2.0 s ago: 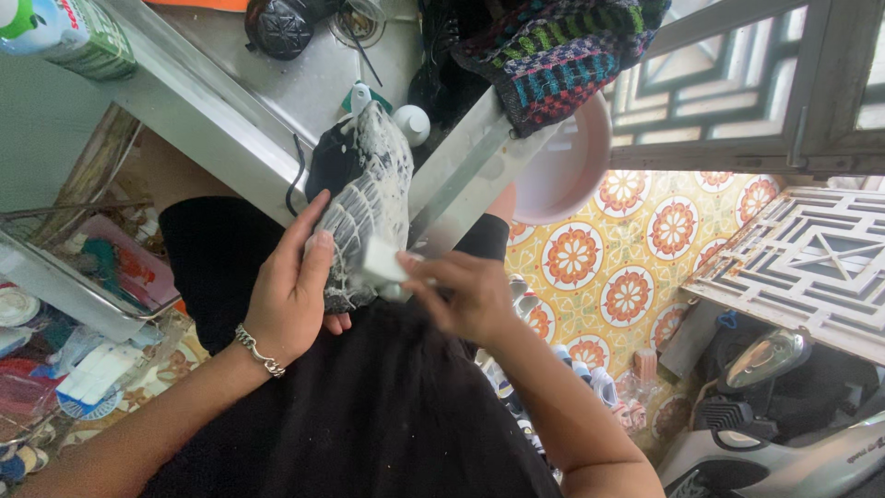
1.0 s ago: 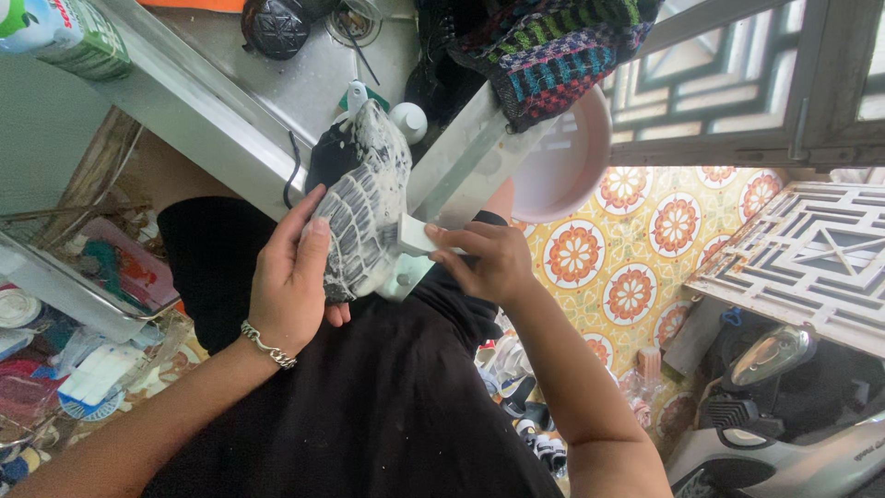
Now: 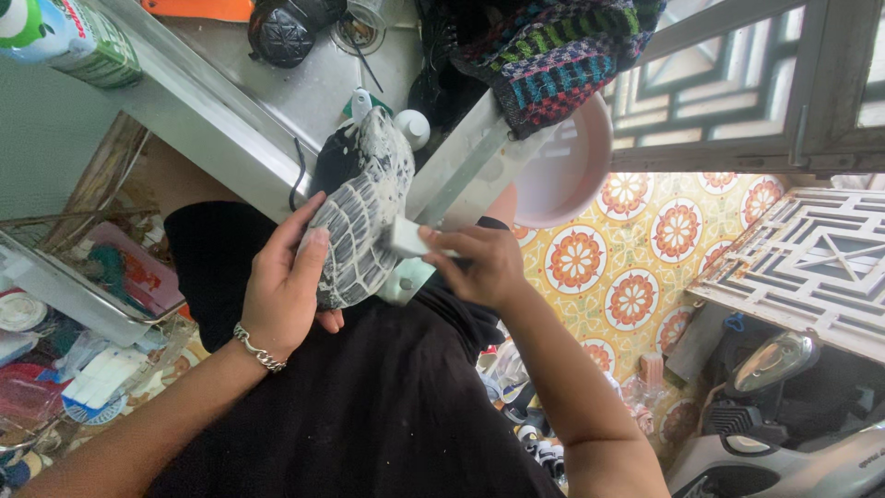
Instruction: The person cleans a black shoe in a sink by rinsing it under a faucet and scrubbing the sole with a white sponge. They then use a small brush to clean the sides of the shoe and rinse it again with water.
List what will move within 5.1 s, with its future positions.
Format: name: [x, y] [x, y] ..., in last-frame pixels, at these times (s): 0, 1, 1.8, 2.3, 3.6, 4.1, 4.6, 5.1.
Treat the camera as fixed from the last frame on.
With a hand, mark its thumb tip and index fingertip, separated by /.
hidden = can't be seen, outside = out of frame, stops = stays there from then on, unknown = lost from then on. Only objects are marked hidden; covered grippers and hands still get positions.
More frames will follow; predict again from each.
black slip-on sneaker: [358, 208] [343, 214] [331, 229] [327, 226] [328, 222] [314, 233] [318, 228] [315, 192]
white brush with curved handle and rectangular head: [413, 239] [371, 258] [421, 178] [380, 220] [417, 133] [392, 157] [360, 174] [422, 102]
left hand: [320, 238]/[326, 204] [312, 254]/[307, 208] [279, 274]/[286, 229] [277, 271]/[282, 225] [267, 266]/[276, 225] [267, 268]/[275, 228] [267, 265]/[274, 224] [286, 229]/[297, 167]
right hand: [417, 264]/[415, 241] [397, 274]/[394, 252] [418, 206]/[421, 188] [399, 229]/[399, 211] [413, 158]/[414, 139] [406, 168]/[406, 153] [382, 189]/[383, 172] [426, 132]/[437, 107]

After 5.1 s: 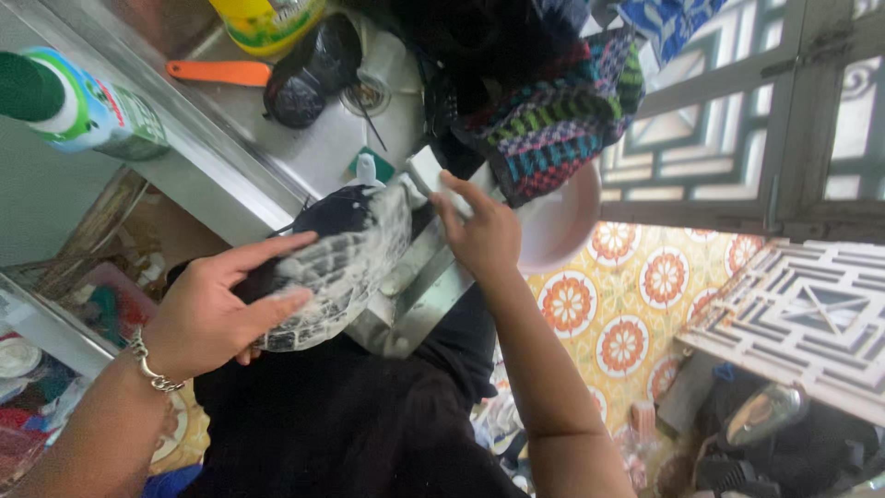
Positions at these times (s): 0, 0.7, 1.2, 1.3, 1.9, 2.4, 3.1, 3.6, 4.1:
black slip-on sneaker: [332, 266] [388, 93] [360, 110] [351, 116] [329, 131] [322, 117] [334, 72] [357, 38] [369, 30]
white brush with curved handle and rectangular head: [431, 177] [469, 57] [424, 57] [409, 59] [368, 52] [383, 39] [407, 31] [427, 34] [450, 21]
left hand: [304, 301]/[317, 242] outside outside outside [294, 66]/[305, 78] [292, 35]/[307, 47] [300, 43]/[306, 42] [305, 46]/[307, 51] [298, 46]/[318, 68]
right hand: [434, 204]/[445, 181] [416, 64]/[419, 59] [377, 61]/[381, 79] [362, 60]/[366, 82] [329, 59]/[333, 84] [342, 43]/[345, 62] [364, 21]/[365, 42] [387, 9]/[394, 34] outside/[417, 15]

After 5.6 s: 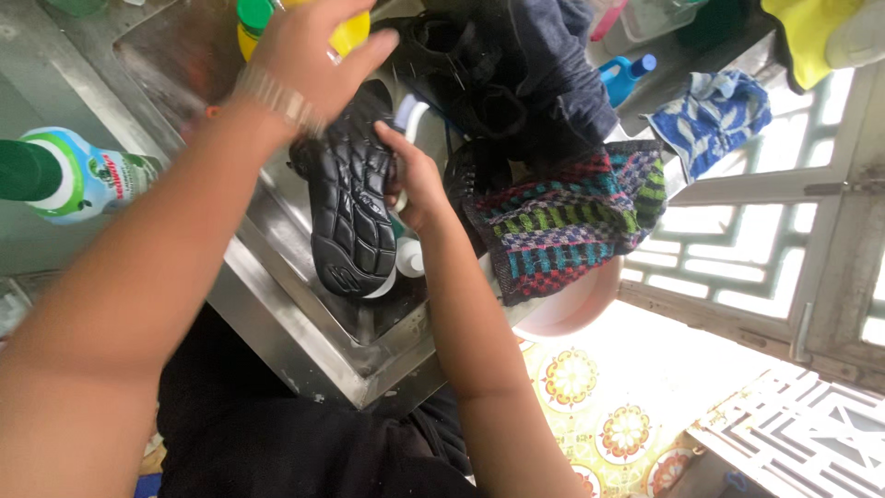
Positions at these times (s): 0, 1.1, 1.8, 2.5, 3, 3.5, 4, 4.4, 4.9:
black slip-on sneaker: [351, 194] [323, 352] [334, 453] [360, 447] [366, 429] [372, 453] [352, 437] [330, 418] [293, 444]
white brush with curved handle and rectangular head: [411, 127] [382, 223] [443, 337] [395, 403] [378, 422] [431, 382] [424, 369] [341, 432] [413, 384]
right hand: [380, 130]/[382, 156] [295, 302]/[281, 277] [433, 371]/[446, 332] [407, 433]/[416, 410] [403, 446]/[414, 415] [419, 413]/[428, 387] [405, 413]/[411, 386] [380, 443]/[389, 418] [395, 414]/[402, 389]

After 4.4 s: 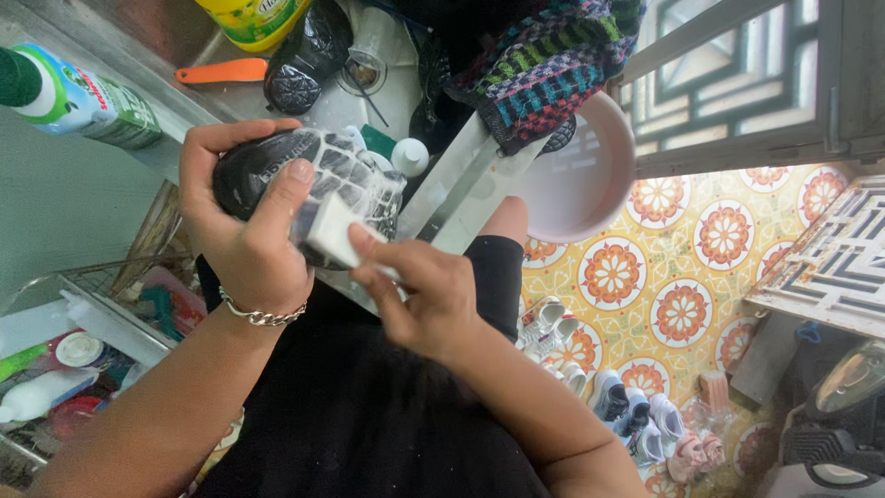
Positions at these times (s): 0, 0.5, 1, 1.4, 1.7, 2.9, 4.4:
black slip-on sneaker: [315, 188] [293, 234] [234, 260] [285, 268] [292, 264] [306, 242] [254, 242]
white brush with curved handle and rectangular head: [343, 237] [409, 204] [341, 240] [380, 186] [386, 186] [401, 137] [342, 225]
left hand: [302, 166]/[270, 144] [235, 219]/[193, 194] [124, 286]/[97, 263] [234, 316]/[216, 283] [244, 317]/[226, 283] [279, 329]/[247, 283] [240, 345]/[252, 319]
right hand: [384, 245]/[385, 218] [400, 237]/[399, 210] [368, 265]/[362, 239] [379, 219]/[377, 194] [395, 221]/[387, 198] [402, 171]/[400, 146] [370, 243]/[364, 219]

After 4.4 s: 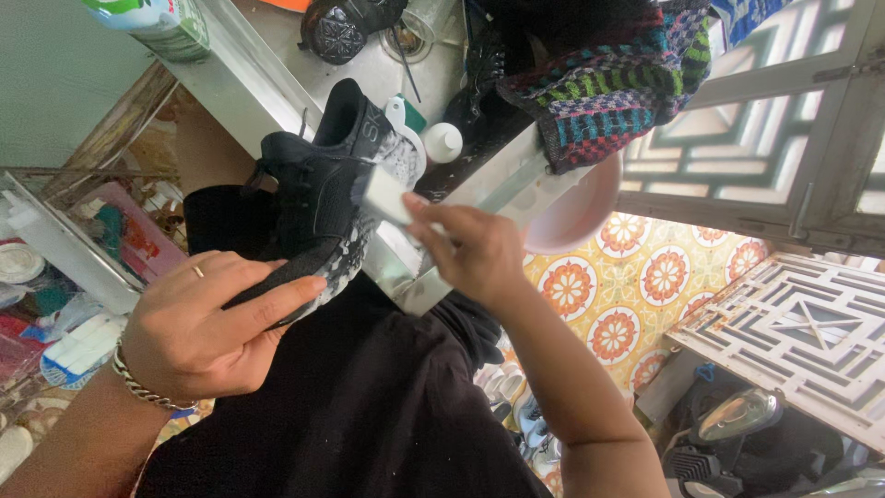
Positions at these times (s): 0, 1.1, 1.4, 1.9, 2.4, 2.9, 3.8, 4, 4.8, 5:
black slip-on sneaker: [326, 201] [373, 170] [384, 172] [387, 177] [375, 187] [348, 229] [333, 221] [323, 208] [308, 177] [377, 159]
white brush with curved handle and rectangular head: [396, 202] [436, 252] [437, 254] [434, 246] [402, 278] [448, 189] [441, 179] [396, 219] [477, 235] [472, 266]
left hand: [285, 304]/[313, 281] [386, 270]/[374, 264] [399, 269]/[374, 250] [387, 268]/[359, 246] [368, 288]/[329, 267] [336, 326]/[279, 330] [293, 313]/[272, 272] [277, 306]/[280, 244] [426, 252]/[458, 161] [453, 267]/[521, 185]
right hand: [419, 226]/[420, 201] [445, 287]/[449, 264] [449, 285]/[454, 265] [447, 274]/[445, 253] [434, 287]/[430, 262] [457, 211]/[463, 191] [447, 206]/[447, 186] [424, 249]/[423, 227] [483, 255]/[487, 233] [490, 293]/[499, 264]

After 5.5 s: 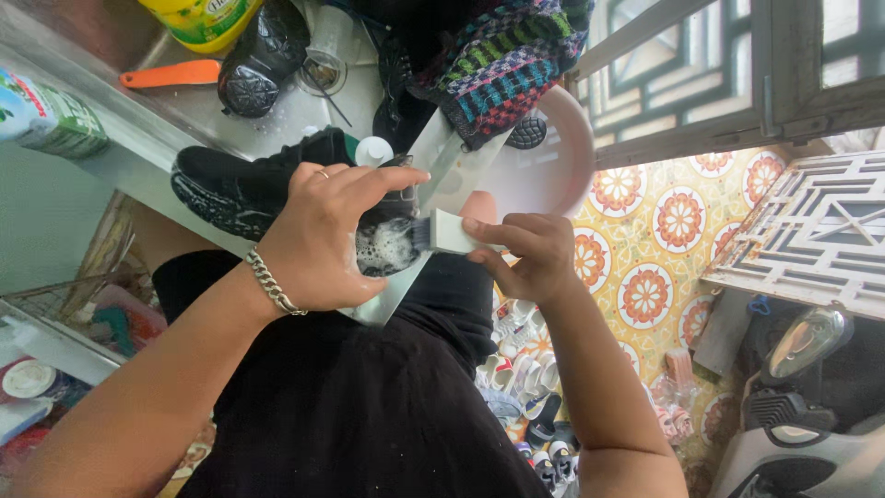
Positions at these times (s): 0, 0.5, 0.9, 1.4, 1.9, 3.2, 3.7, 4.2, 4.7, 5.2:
black slip-on sneaker: [283, 191] [297, 155] [320, 196] [288, 216] [269, 241] [192, 303] [227, 245] [211, 219] [251, 203] [222, 224]
white brush with curved handle and rectangular head: [454, 234] [413, 246] [356, 256] [353, 223] [325, 263] [316, 206] [285, 76] [292, 89] stops
white oval brush with dark bristles: hidden hidden hidden hidden hidden hidden hidden hidden [372, 111] [357, 154]
left hand: [392, 268]/[424, 179] [392, 256]/[402, 164] [338, 274]/[302, 167] [295, 299]/[231, 242] [271, 333]/[196, 275] [195, 402]/[93, 331] [163, 335]/[169, 328] [203, 310]/[166, 264] [153, 170]/[224, 167] [318, 247]/[330, 232]
right hand: [454, 257]/[457, 225] [440, 259]/[440, 227] [390, 272]/[389, 247] [358, 262]/[354, 235] [359, 267]/[355, 240] [347, 208]/[339, 182] [300, 149]/[285, 111] [312, 189]/[298, 171] [403, 148]/[390, 117] [370, 194]/[375, 163]

